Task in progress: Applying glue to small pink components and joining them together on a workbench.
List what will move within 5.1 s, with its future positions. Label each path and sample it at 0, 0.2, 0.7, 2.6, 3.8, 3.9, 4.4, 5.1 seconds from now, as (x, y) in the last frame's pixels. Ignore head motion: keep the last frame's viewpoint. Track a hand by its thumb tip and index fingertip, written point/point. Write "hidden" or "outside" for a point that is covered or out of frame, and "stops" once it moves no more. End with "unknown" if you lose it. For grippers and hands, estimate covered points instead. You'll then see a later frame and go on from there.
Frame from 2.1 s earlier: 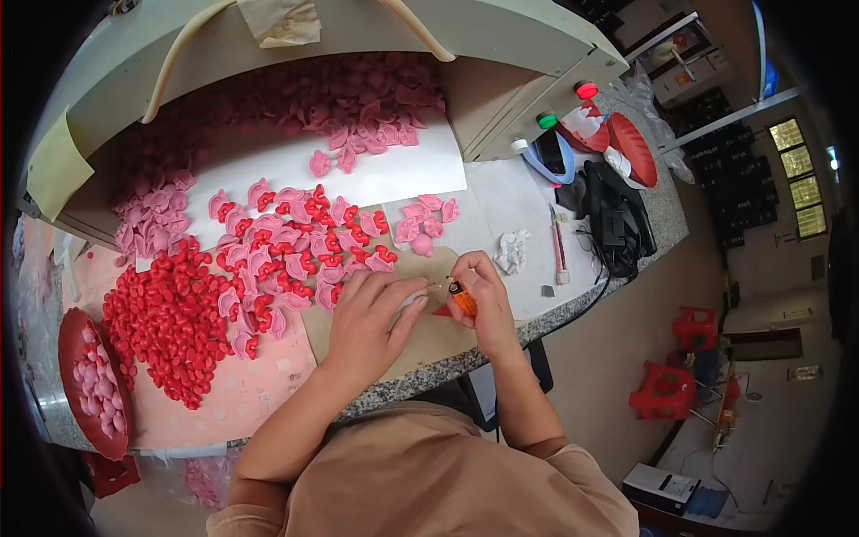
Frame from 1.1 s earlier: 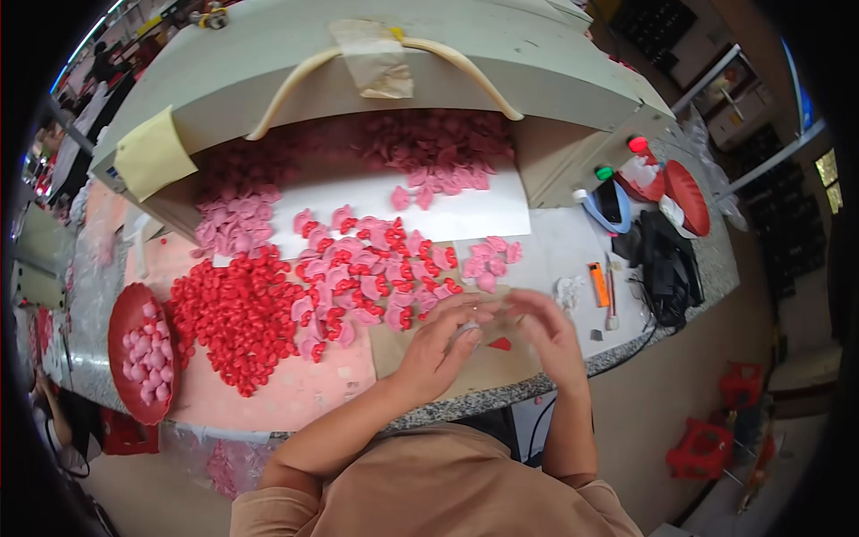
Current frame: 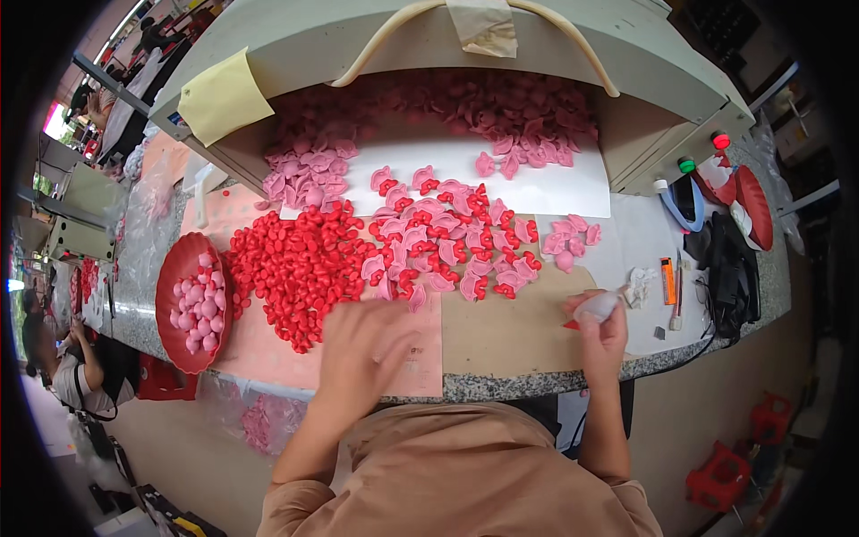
translucent glue bottle: (597, 307) (578, 305) (584, 336) (511, 263) (505, 267) (506, 268) (507, 267) (507, 274)
pink shell piece with red bow: hidden (368, 325) (403, 331) (435, 290) stops
small red and gray triangular scrap: (570, 325) (571, 325) (571, 326) (617, 300) stops
left hand: (409, 340)/(402, 305) (390, 324)/(364, 289) (412, 347)/(396, 312) (412, 281)/(445, 268) (418, 282)/(450, 271) stops
right hand: (591, 310)/(593, 294) (566, 313)/(572, 296) (574, 333)/(585, 322) (499, 271)/(508, 253) (488, 277)/(500, 260) (488, 278)/(500, 261) (489, 277)/(502, 258) (482, 286)/(496, 268)

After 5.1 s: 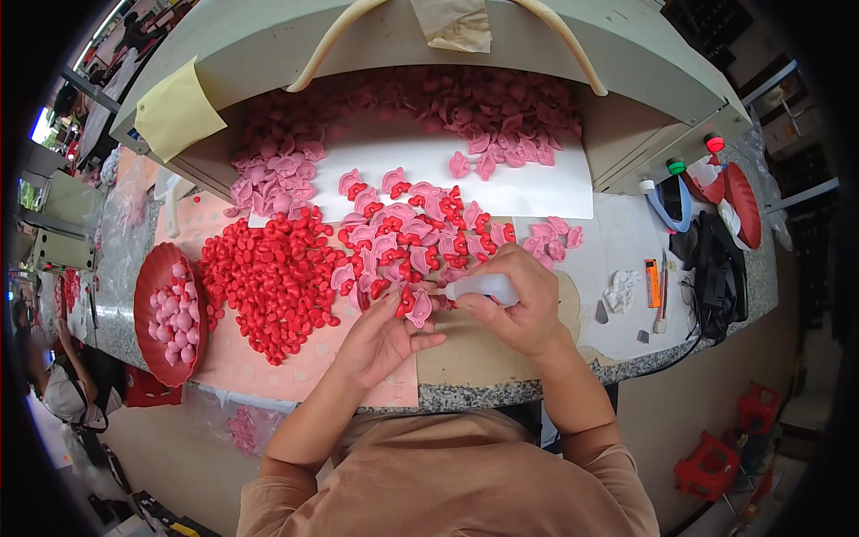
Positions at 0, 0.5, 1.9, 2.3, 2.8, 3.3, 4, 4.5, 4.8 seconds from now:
translucent glue bottle: (483, 289) (481, 292) (488, 289) (487, 291) (487, 295) (489, 295) (487, 300) stops
left hand: (392, 291)/(429, 285) (394, 290)/(430, 284) (395, 296)/(427, 281) (395, 299)/(426, 278) (397, 299)/(421, 273) (400, 302)/(419, 269) (404, 305)/(412, 268) (417, 316)/(415, 275) (423, 322)/(414, 281)
right hand: (457, 302)/(471, 283) (455, 307)/(474, 280) (464, 299)/(482, 275) (460, 305)/(480, 279) (458, 308)/(479, 282) (460, 306)/(481, 280) (457, 313)/(482, 278) (457, 319)/(480, 286) (453, 322)/(478, 288)

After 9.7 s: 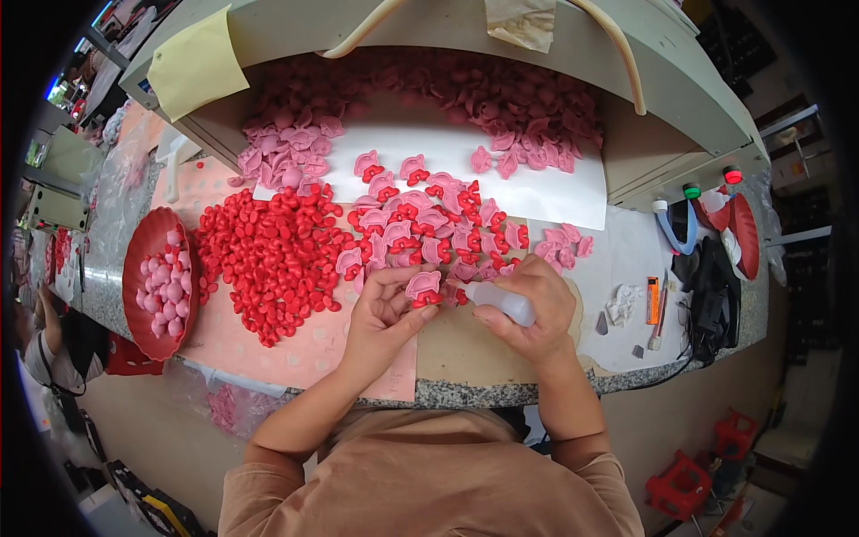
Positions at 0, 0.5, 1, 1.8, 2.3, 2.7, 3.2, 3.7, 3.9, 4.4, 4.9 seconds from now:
translucent glue bottle: (501, 301) (496, 307) (496, 308) (493, 310) (517, 299) (514, 300) (508, 302) (570, 272) (625, 265) (590, 261) (625, 273)
pink shell piece with red bow: (424, 287) (423, 287) (422, 287) (421, 286) (433, 289) (434, 291) (433, 291) (433, 290) (424, 292) (434, 280) (444, 295)
plain pink shell piece: hidden hidden hidden hidden hidden hidden hidden hidden hidden (586, 243) (601, 266)
left hand: (428, 313)/(417, 272) (429, 312)/(417, 273) (428, 310)/(416, 272) (428, 310)/(415, 270) (431, 313)/(428, 265) (431, 314)/(430, 266) (430, 315)/(428, 264) (427, 312)/(427, 265) (411, 306)/(419, 265) (414, 289)/(430, 257) (417, 292)/(444, 269)
right hand: (468, 312)/(498, 281) (466, 316)/(493, 286) (466, 318)/(493, 288) (465, 319)/(492, 289) (493, 303)/(513, 283) (492, 307)/(511, 283) (481, 310)/(503, 287) (578, 277)/(570, 262) (624, 269)/(622, 260) (584, 255)/(594, 239) (602, 272)/(609, 262)

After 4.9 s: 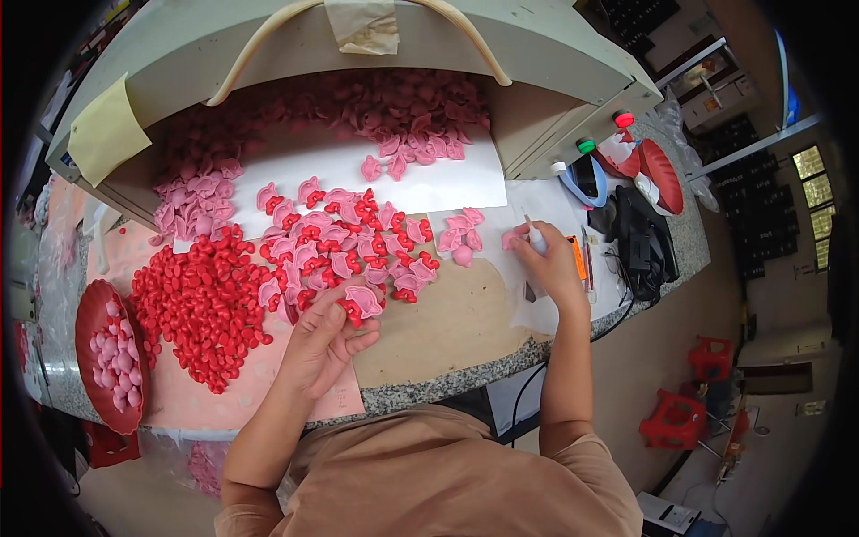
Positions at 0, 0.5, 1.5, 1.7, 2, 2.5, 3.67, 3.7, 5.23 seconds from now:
translucent glue bottle: (537, 239) (519, 249) (420, 323) (419, 324) (430, 312) (436, 306) (406, 311) (400, 307) (383, 276)
pink shell piece with red bow: (360, 303) (363, 308) (369, 312) (369, 311) (383, 315) (395, 312) (361, 316) (357, 311) (333, 279)
plain pink shell piece: (511, 239) (503, 242) (379, 310) (378, 310) (391, 312) (403, 307) (362, 314) (358, 308) (333, 276)
left hand: (333, 307)/(355, 279) (333, 303)/(362, 284) (353, 306)/(370, 291) (353, 308)/(371, 290) (364, 316)/(375, 298) (381, 336)/(385, 310) (349, 328)/(345, 309) (343, 323)/(338, 305) (308, 289)/(312, 268)
right hand: (514, 244)/(519, 233) (507, 251)/(509, 232) (387, 325)/(379, 296) (387, 326)/(380, 298) (396, 328)/(389, 293) (405, 322)/(397, 292) (364, 336)/(361, 299) (359, 334)/(356, 295) (346, 286)/(349, 264)

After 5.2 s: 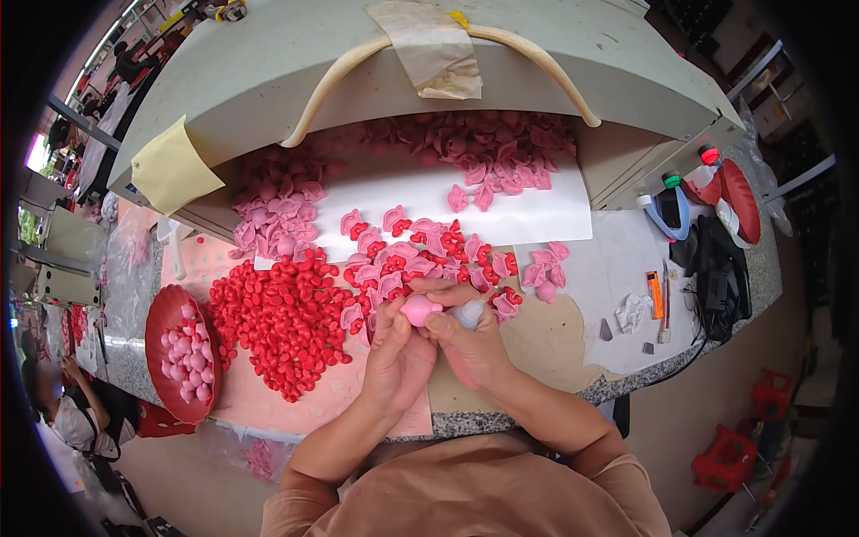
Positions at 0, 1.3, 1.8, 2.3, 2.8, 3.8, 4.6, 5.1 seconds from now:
translucent glue bottle: (468, 314) (601, 349) (516, 375) (489, 370) (497, 378) (503, 348) (500, 355) (515, 352)
pink shell piece with red bow: (419, 313) (458, 341) (446, 327) (451, 332) (448, 333) (458, 337) (454, 348) (462, 358)
plain pink shell piece: (419, 310) (456, 338) (447, 324) (456, 329) (452, 330) (459, 334) (455, 346) (460, 354)
crumpled white tissue: hidden (573, 317) (488, 336) (483, 320) (482, 321) (609, 292) stops
left hand: (393, 319)/(398, 299) (458, 353)/(456, 320) (451, 342)/(450, 309) (462, 347)/(455, 316) (458, 345)/(451, 312) (447, 338)/(456, 315) (444, 358)/(453, 327) (465, 375)/(458, 332)
right hand: (431, 322)/(435, 300) (570, 335)/(576, 320) (499, 360)/(494, 343) (497, 354)/(485, 329) (493, 360)/(478, 339) (465, 358)/(460, 320) (460, 365)/(457, 334) (474, 366)/(471, 350)

